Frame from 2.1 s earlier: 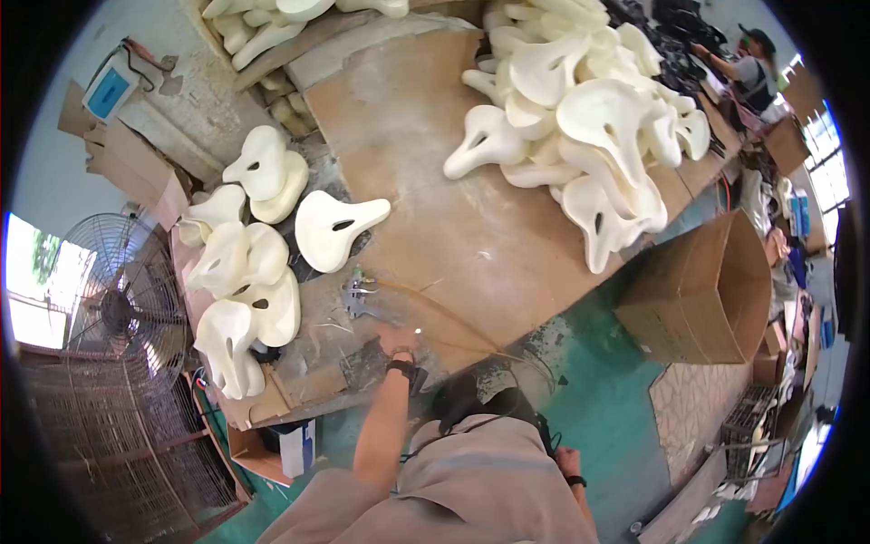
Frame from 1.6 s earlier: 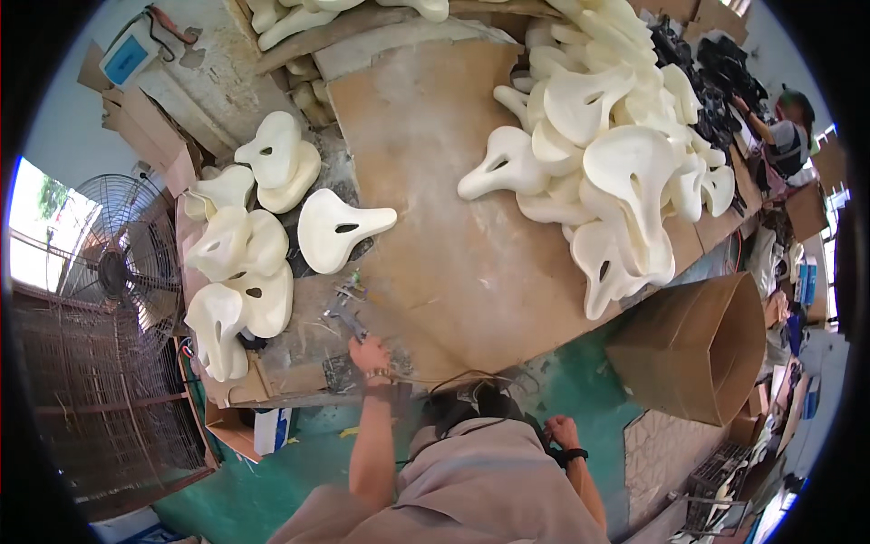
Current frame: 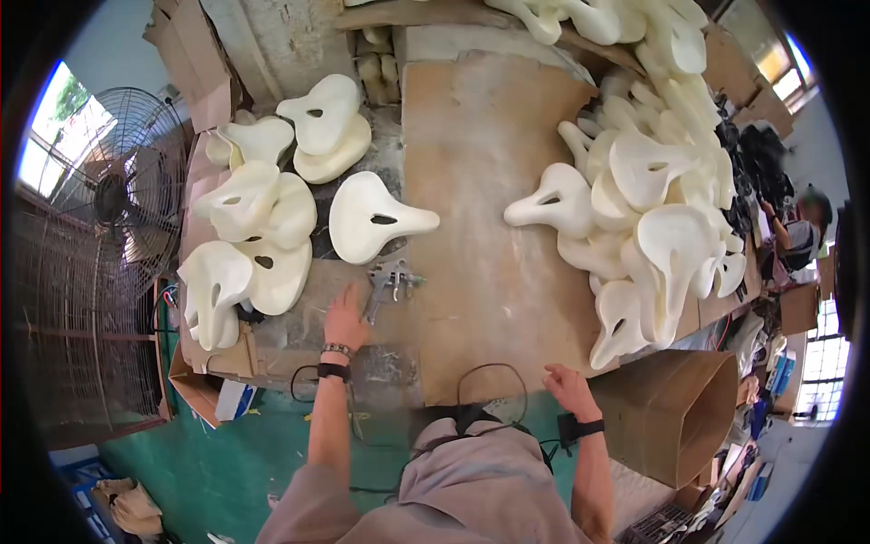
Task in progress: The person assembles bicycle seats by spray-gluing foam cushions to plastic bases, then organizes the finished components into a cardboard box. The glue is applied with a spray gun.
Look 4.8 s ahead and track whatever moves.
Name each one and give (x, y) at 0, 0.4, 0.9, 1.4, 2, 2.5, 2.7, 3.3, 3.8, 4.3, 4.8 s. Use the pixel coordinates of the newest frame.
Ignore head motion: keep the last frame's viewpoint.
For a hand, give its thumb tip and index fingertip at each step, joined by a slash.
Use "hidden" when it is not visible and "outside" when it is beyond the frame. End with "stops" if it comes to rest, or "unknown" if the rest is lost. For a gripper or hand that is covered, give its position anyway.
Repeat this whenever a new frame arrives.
metal spray gun: (389, 280) (389, 280) (389, 280) (389, 280) (391, 296) (336, 194) (350, 187) (358, 209) stops
white foam seat cushion: (375, 218) (362, 224) (467, 252) (548, 319) stops
left hand: (363, 312)/(351, 290) (333, 249)/(321, 245) (419, 284)/(417, 271) (397, 309)/(386, 287) (394, 333)/(374, 321) (341, 243)/(321, 226) (355, 225)/(336, 206) (448, 380)/(446, 374) (359, 377)/(348, 371) (536, 361)/(528, 347) (579, 400)/(572, 391)
right hand: (546, 381)/(548, 371) (533, 375)/(535, 364) (522, 369)/(525, 358) (535, 379)/(546, 364) (542, 410)/(547, 399) (544, 438)/(549, 429) (539, 442)/(542, 434) (537, 440)/(541, 432) (546, 467)/(546, 464) (528, 499)/(523, 497) (496, 482)/(489, 480)

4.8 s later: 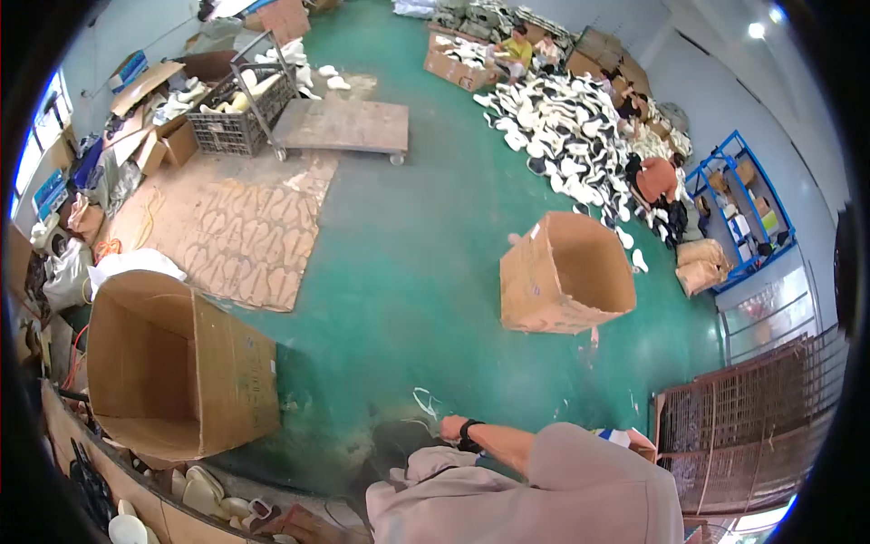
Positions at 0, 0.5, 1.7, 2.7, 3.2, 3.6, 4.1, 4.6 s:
left hand: (360, 533)/(361, 534) outside outside unknown
right hand: (441, 435)/(444, 434) (364, 432)/(369, 428) outside unknown

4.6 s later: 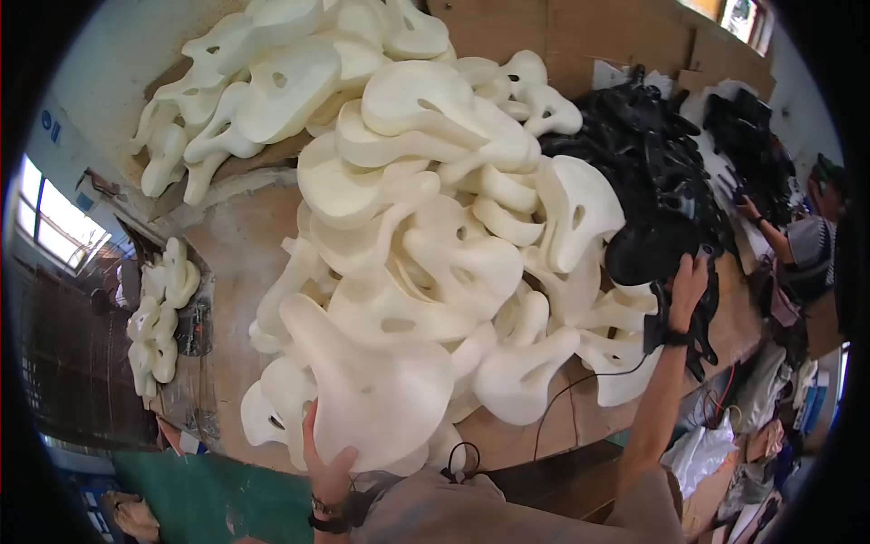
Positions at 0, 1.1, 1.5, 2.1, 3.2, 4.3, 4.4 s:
white foam seat cushion: (370, 388) (383, 409) (376, 407) (379, 386) (296, 418) (385, 406) (380, 408)
black plastic seat base: (652, 248) (410, 427) (402, 421) (398, 416) (325, 445) (368, 409) (363, 408)
left hand: (352, 452)/(321, 405) (347, 454)/(359, 407) (344, 451)/(360, 403) (341, 442)/(345, 402) (266, 488)/(264, 440) (345, 446)/(338, 405) (338, 445)/(335, 407)
right hand: (685, 255)/(684, 258) (466, 470)/(462, 455) (454, 466)/(454, 457) (446, 456)/(483, 427) (414, 425)/(402, 403) (417, 472)/(434, 431) (410, 477)/(427, 434)

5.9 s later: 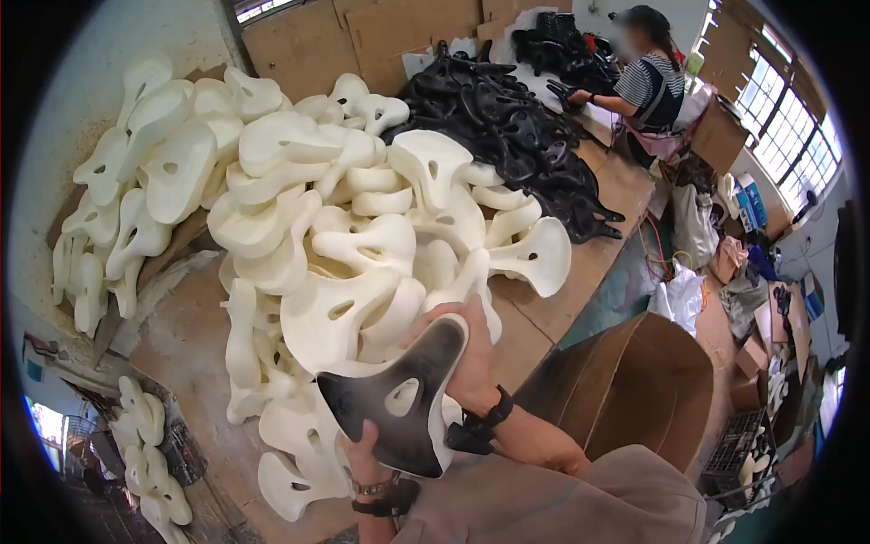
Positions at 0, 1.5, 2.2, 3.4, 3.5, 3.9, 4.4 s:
white foam seat cushion: (411, 392) (394, 392) (406, 409) (575, 387) (634, 391) hidden hidden
black plastic seat base: (394, 404) (378, 407) (395, 412) (606, 394) (649, 404) hidden hidden
left hand: (371, 421)/(357, 400) (349, 420)/(332, 402) (353, 418)/(338, 394) (417, 440)/(406, 396) (411, 438)/(400, 395) (388, 427)/(373, 405) (392, 415)/(372, 401)
right hand: (479, 299)/(432, 318) (430, 362)/(429, 308) (459, 398)/(461, 370) (582, 428)/(556, 425) (604, 419)/(569, 414) (560, 302)/(549, 307) (567, 234)/(566, 237)

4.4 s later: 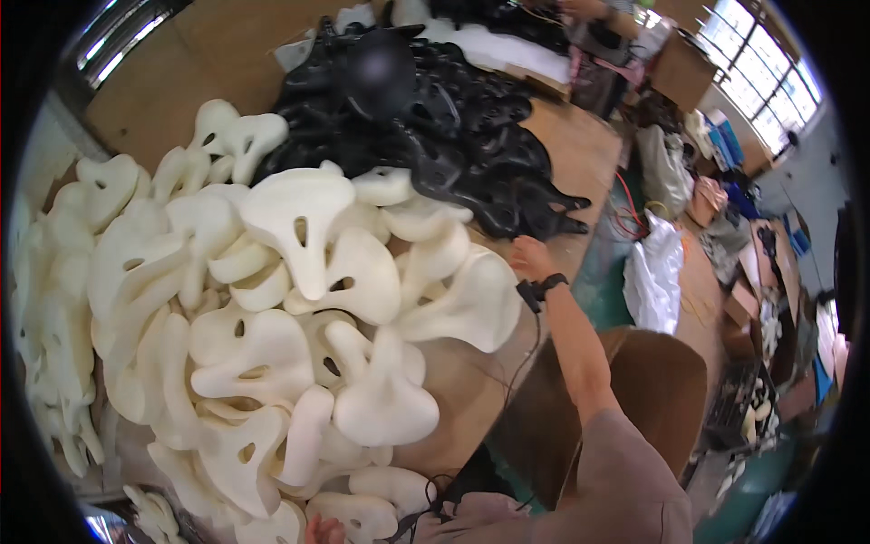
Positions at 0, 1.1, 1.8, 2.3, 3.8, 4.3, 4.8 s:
black plastic seat base: (517, 201) (468, 213) (400, 456) (403, 464) (368, 397) stops
white foam seat cushion: (253, 360) (253, 360) (253, 360) (253, 360) (253, 360) (244, 354) (217, 383)
left hand: (336, 529)/(317, 511) (340, 511)/(326, 493) (222, 437)/(210, 431) (233, 475)/(227, 466) outside/(341, 538) outside outside
right hand: (523, 240)/(523, 238) (493, 285)/(491, 269) (466, 459)/(457, 453) (453, 462)/(455, 430) (355, 360)/(338, 332) (273, 354)/(249, 331) (236, 346)/(222, 317)

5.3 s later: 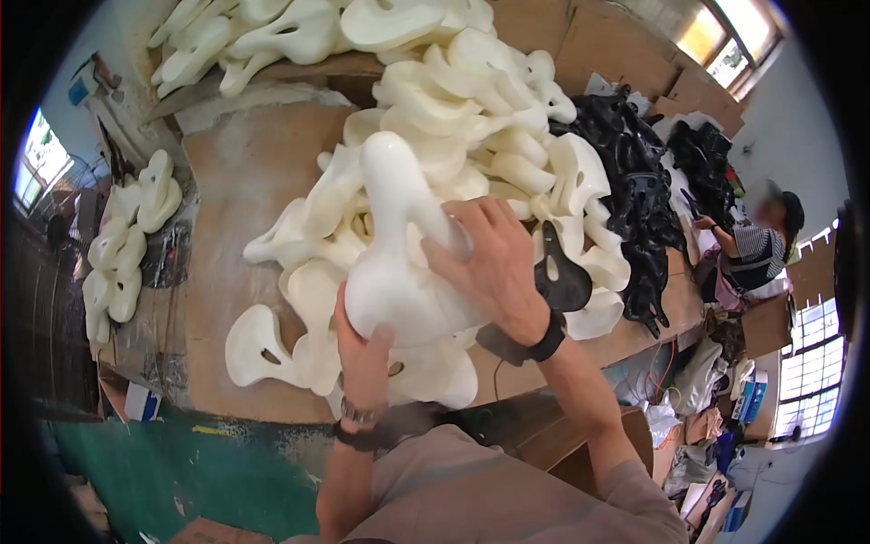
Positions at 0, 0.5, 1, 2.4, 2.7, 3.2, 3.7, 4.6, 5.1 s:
metal spray gun: (163, 252) (163, 252) (163, 252) (163, 252) (163, 252) (163, 252) (163, 252) (172, 253) (153, 364)
white foam seat cushion: (261, 348) (261, 348) (261, 348) (242, 347) (251, 349) (304, 344) (318, 330) (298, 348) (298, 348)
white foam seat cushion: (405, 258) (302, 282) (353, 319) (137, 357) (134, 383) (134, 397) (136, 401) (135, 418) (124, 383)
left hand: (388, 323)/(354, 283) (270, 333)/(286, 311) (314, 365)/(310, 340) (120, 379)/(120, 375) (118, 406)/(120, 406) (116, 416)/(120, 418) (120, 422)/(123, 423) (124, 439)/(128, 445) (109, 404)/(110, 404)
right hand: (434, 247)/(451, 213) (427, 346)/(442, 304) (432, 317)/(418, 295) (194, 366)/(200, 369) (185, 382)/(194, 384) (245, 372)/(236, 347) (244, 335)/(251, 317) (179, 261)/(182, 268) (181, 403)/(199, 375)

